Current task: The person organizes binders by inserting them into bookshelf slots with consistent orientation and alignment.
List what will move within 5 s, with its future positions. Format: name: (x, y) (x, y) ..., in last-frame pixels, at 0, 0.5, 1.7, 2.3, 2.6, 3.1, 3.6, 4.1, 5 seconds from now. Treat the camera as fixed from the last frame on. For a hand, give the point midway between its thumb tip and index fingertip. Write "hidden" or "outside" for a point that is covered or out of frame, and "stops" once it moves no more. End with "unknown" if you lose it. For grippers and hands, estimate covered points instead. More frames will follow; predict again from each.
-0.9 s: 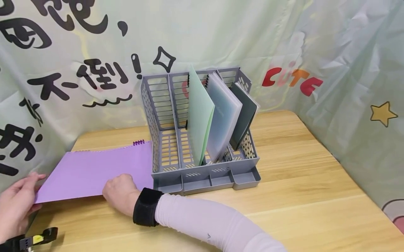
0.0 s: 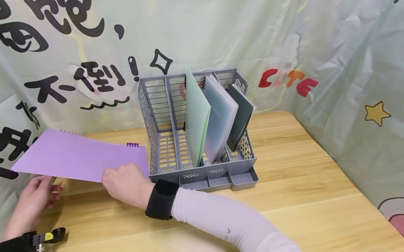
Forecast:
purple binder: (85, 158) (75, 147) (70, 135) (78, 127) (83, 123) (93, 117) (103, 110) (120, 106) (143, 102)
left hand: (54, 177) (65, 174) (83, 161) (95, 154) (99, 151) (107, 146) (118, 142) (131, 138) (140, 128)
right hand: (115, 180) (113, 176) (117, 173) (126, 170) (132, 167) (141, 163) (149, 161) (163, 160) (178, 160)

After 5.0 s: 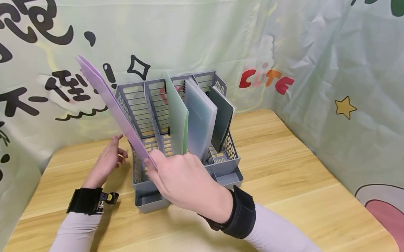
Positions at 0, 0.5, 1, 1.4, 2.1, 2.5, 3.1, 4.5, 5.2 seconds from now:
purple binder: (116, 111) (135, 111) (148, 104) (159, 104) (170, 100) (171, 100) (165, 100) (160, 105) (162, 107)
left hand: (121, 135) (128, 134) (137, 136) (137, 139) stops
right hand: (156, 167) (166, 163) (176, 158) (180, 154) (190, 151) (188, 145) (179, 140) (172, 137) (170, 142)

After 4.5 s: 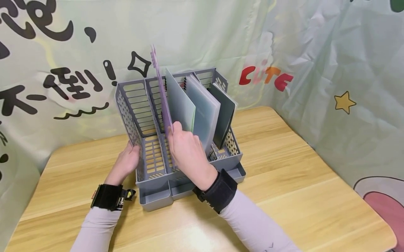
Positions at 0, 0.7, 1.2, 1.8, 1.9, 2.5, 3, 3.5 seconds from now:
purple binder: (163, 102) (165, 104) (166, 107) (169, 114) (170, 114) (172, 114) (176, 116) hidden
right hand: (175, 134) (173, 139) (173, 142) (178, 148) (178, 148) (180, 152) (182, 158) unknown

